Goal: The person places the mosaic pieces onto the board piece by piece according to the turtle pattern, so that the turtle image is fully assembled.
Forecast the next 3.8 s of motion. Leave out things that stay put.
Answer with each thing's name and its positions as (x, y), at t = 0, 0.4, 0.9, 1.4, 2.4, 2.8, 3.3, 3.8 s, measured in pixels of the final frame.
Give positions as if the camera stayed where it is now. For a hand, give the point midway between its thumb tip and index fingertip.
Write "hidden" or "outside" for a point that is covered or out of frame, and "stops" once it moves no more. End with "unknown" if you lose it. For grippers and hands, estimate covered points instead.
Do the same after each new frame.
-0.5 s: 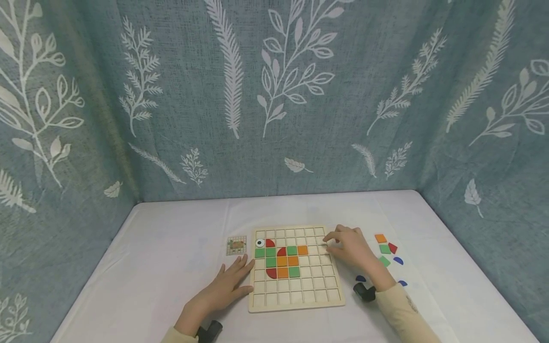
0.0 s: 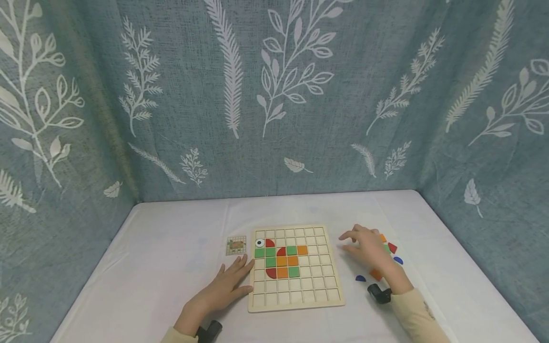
green square tile: (387, 249) (387, 249) (387, 249) (384, 248) (379, 246) (368, 245) (349, 248) (332, 252)
right hand: (327, 241) (341, 242) (357, 243) (371, 246) (368, 244) (358, 242) (340, 245) (322, 250)

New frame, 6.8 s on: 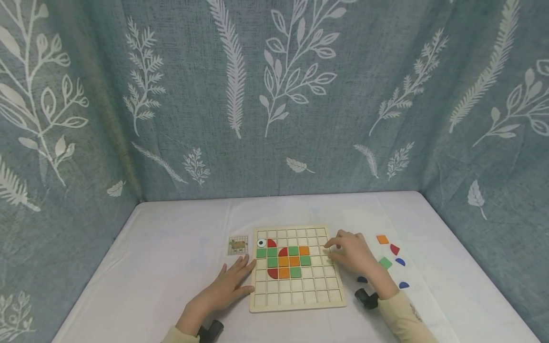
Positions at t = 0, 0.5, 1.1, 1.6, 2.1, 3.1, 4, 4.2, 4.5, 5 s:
orange square tile: (382, 239) (382, 239) (382, 239) (382, 239) (382, 239) (365, 242) (337, 251) (331, 252) (325, 256) (315, 263)
right hand: (314, 249) (333, 244) (354, 238) (367, 237) (370, 238) (354, 240) (325, 249) (320, 251) (313, 255) (304, 262)

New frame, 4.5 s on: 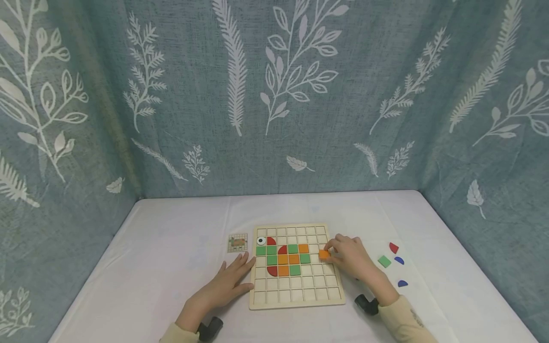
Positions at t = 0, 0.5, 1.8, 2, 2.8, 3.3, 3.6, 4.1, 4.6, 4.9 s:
orange square tile: (324, 254) (315, 261) (306, 269) stops
right hand: (313, 253) (303, 260) (296, 268) (296, 267) (319, 253) (333, 249) (340, 247) (353, 243) (367, 242) (373, 243)

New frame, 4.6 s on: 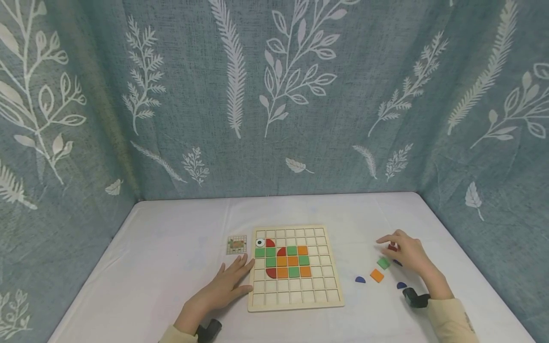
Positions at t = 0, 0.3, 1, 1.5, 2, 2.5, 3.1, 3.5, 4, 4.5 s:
red quarter-circle tile: (392, 248) (392, 248) (392, 249) (390, 248) (383, 246) (375, 243) (359, 243) (346, 243) (331, 245) (323, 250)
right hand: (366, 244) (372, 245) (378, 246) (376, 246) (373, 244) (364, 243) (348, 243) (335, 244) (321, 246) (312, 250)

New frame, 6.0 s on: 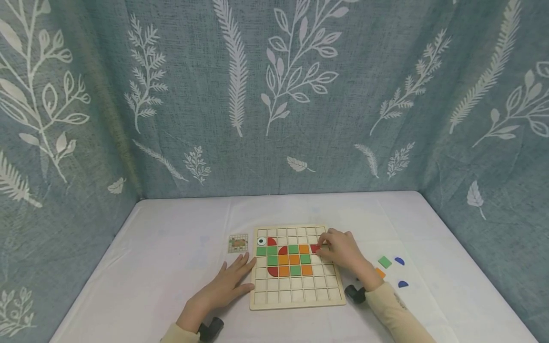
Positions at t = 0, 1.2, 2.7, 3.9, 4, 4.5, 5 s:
orange square tile: (380, 272) hidden (378, 274) (367, 267) (364, 265) (345, 261) (332, 258)
right hand: (306, 248) (319, 248) (361, 265) (356, 263) (353, 262) (334, 259) (322, 256)

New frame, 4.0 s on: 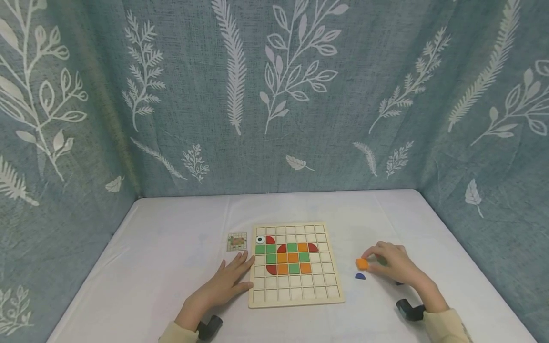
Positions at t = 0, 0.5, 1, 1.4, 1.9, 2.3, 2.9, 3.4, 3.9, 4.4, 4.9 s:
orange square tile: (362, 264) (343, 260) (331, 257) (323, 256) (315, 256) stops
right hand: (351, 260) (332, 257) (320, 254) (312, 253) (306, 253) (304, 253) (306, 253) (317, 251) (330, 251) (347, 250) (363, 254)

